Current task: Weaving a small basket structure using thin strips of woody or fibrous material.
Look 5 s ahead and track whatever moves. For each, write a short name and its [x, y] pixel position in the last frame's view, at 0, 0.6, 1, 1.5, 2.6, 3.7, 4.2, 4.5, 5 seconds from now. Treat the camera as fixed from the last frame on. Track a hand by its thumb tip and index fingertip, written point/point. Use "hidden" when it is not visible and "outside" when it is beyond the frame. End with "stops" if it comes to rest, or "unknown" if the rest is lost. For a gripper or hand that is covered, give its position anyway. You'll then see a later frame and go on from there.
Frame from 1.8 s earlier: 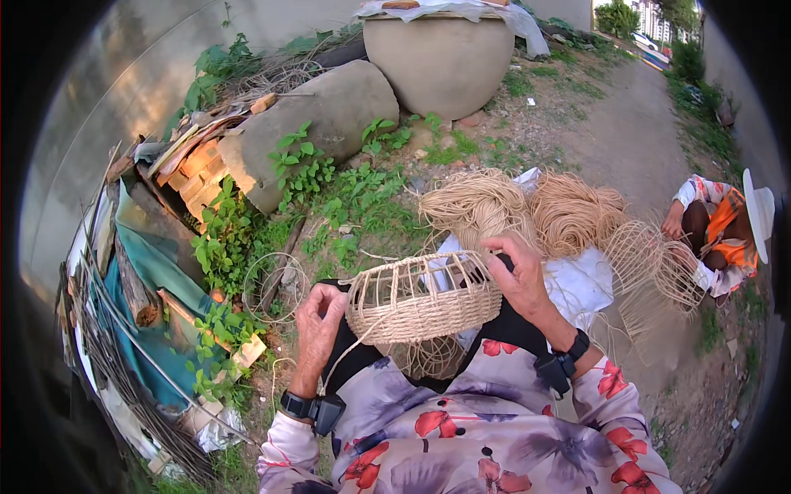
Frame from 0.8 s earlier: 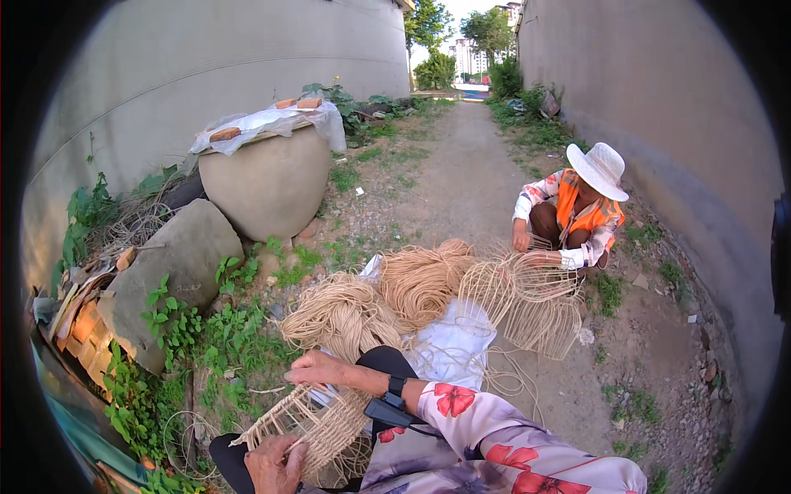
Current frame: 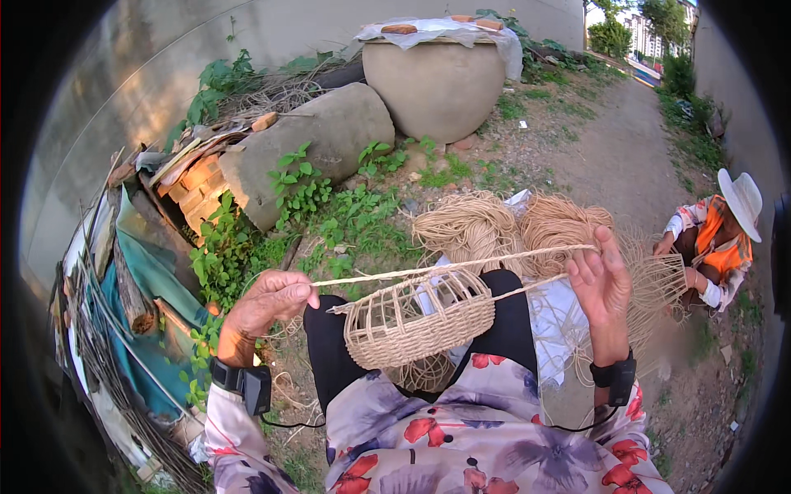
long beige weaving cord: [447, 266] [397, 271] [437, 293] [422, 317] [460, 341] [456, 322] [455, 322] [456, 321] [435, 316]
left hand: [305, 286]/[314, 307] [326, 270]/[326, 278] [403, 300]/[388, 312] [439, 337]/[435, 331] [389, 353]/[385, 352] [410, 330]/[417, 313] [405, 329]/[421, 316] [406, 327]/[422, 306] [411, 328]/[429, 300]
right hand: [609, 255]/[595, 227] [555, 257]/[564, 237] [531, 298]/[517, 303] [478, 339]/[475, 318] [556, 323]/[559, 316] [491, 329]/[491, 329] [489, 325]/[489, 326] [491, 315]/[493, 312] [453, 327]/[457, 324]

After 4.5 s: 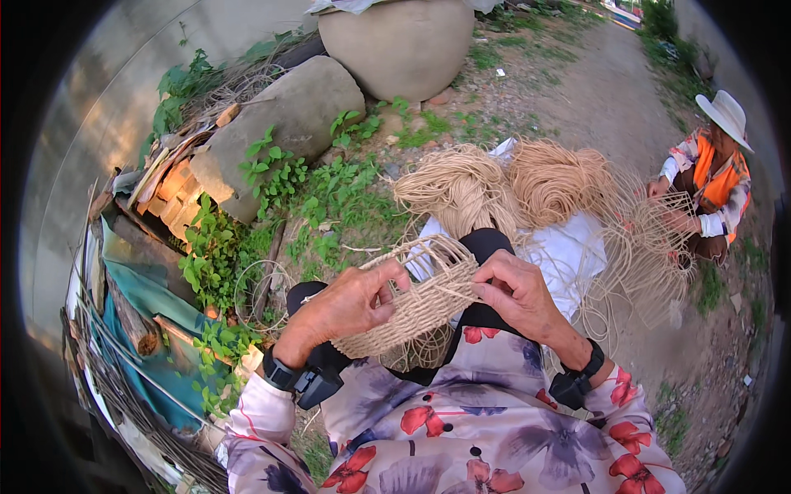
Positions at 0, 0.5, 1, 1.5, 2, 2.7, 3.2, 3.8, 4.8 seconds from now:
long beige weaving cord: [445, 293] [419, 291] [412, 286] [405, 295] [386, 300] [373, 305] [387, 305] [385, 306] [379, 309]
left hand: [387, 309]/[402, 284] [392, 309]/[408, 277] [396, 310]/[413, 277] [393, 307]/[412, 272] [393, 294]/[411, 275] [363, 309]/[369, 306] [366, 321]/[370, 308] [371, 320]/[376, 306] [364, 306]/[373, 303]
right hand: [479, 288]/[481, 283] [438, 304]/[442, 301] [434, 306]/[439, 303] [420, 308]/[423, 303] [403, 317]/[405, 313] [386, 309]/[387, 303] [404, 309]/[406, 304] [400, 315]/[401, 311] [398, 318]/[402, 316]

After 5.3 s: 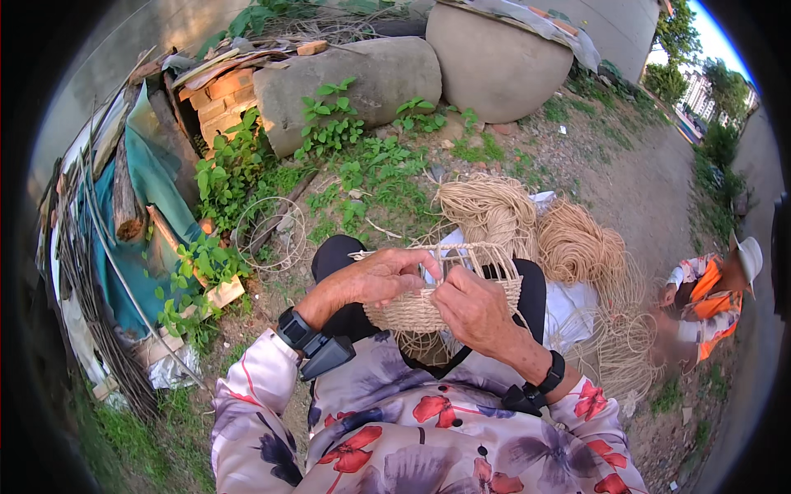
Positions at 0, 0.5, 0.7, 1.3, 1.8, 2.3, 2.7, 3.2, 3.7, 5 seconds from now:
small partly woven basket: [438, 289] [464, 292] [465, 293] [461, 286] [462, 281] [469, 279] [472, 277] [461, 276] stops
long beige weaving cord: [429, 289] [444, 291] [524, 325] [516, 324] [508, 312] [518, 315] [535, 305] [507, 317] [503, 323] [502, 314]
left hand: [419, 287]/[434, 278] [418, 293]/[440, 274] [433, 277]/[450, 266] [430, 257]/[449, 252] [437, 252]/[455, 253] [416, 272]/[420, 263] [416, 272]/[425, 265] [440, 275]/[442, 265] [453, 268]/[449, 268] [448, 268]/[447, 254]
right hand: [443, 303]/[449, 302] [448, 312]/[465, 305] [459, 307]/[472, 301] [421, 290]/[426, 282] [425, 282]/[422, 269] [429, 283]/[435, 265] [398, 314]/[411, 300] [512, 282]/[510, 273] [507, 287]/[504, 280] [505, 280]/[505, 281]

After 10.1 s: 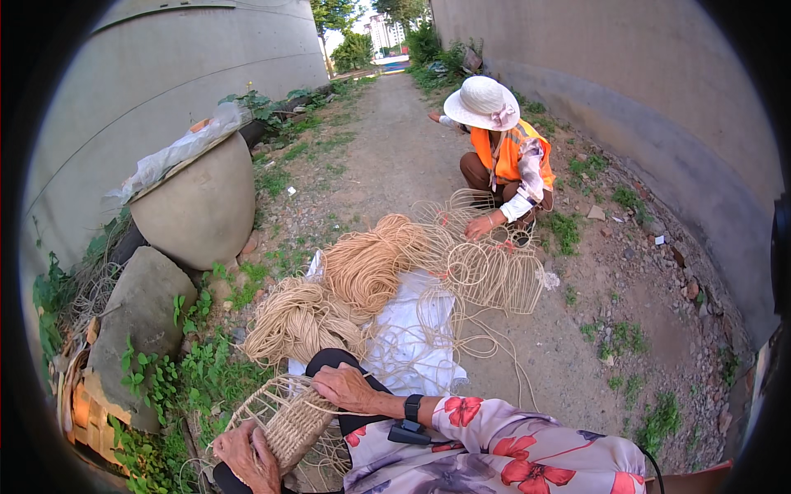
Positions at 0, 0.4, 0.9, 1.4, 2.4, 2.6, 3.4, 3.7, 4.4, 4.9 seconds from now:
long beige weaving cord: [332, 412] [332, 412] [332, 411] [332, 411] [326, 403] [330, 407] [279, 431] outside [241, 472] [289, 425]
left hand: [255, 434]/[250, 427] [255, 433]/[250, 427] [253, 433]/[248, 426] [254, 434]/[247, 426] [275, 431]/[271, 423] [281, 437]/[275, 427] [236, 461]/[233, 471] outside outside [260, 463]/[252, 459]

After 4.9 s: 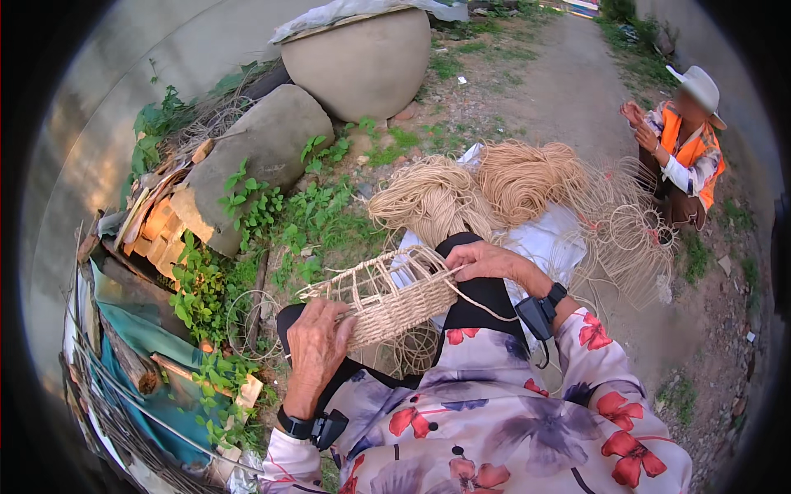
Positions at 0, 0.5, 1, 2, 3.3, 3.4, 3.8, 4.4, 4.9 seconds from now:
long beige weaving cord: [402, 293] [324, 318] [303, 342] [296, 296] hidden hidden hidden hidden hidden
left hand: [351, 321]/[344, 313] [205, 357]/[203, 359] [246, 341]/[244, 336] [315, 315]/[316, 327] [344, 304]/[333, 304] [348, 304]/[335, 302] [352, 304]/[339, 304] [333, 302]/[330, 311] [347, 308]/[338, 303]
right hand: [456, 280]/[447, 272] [454, 273]/[451, 270] [458, 271]/[450, 268] [571, 282]/[570, 285] [587, 253]/[605, 237] [589, 249]/[606, 233] [598, 245]/[612, 225] [592, 250]/[610, 233] [595, 259]/[605, 239]

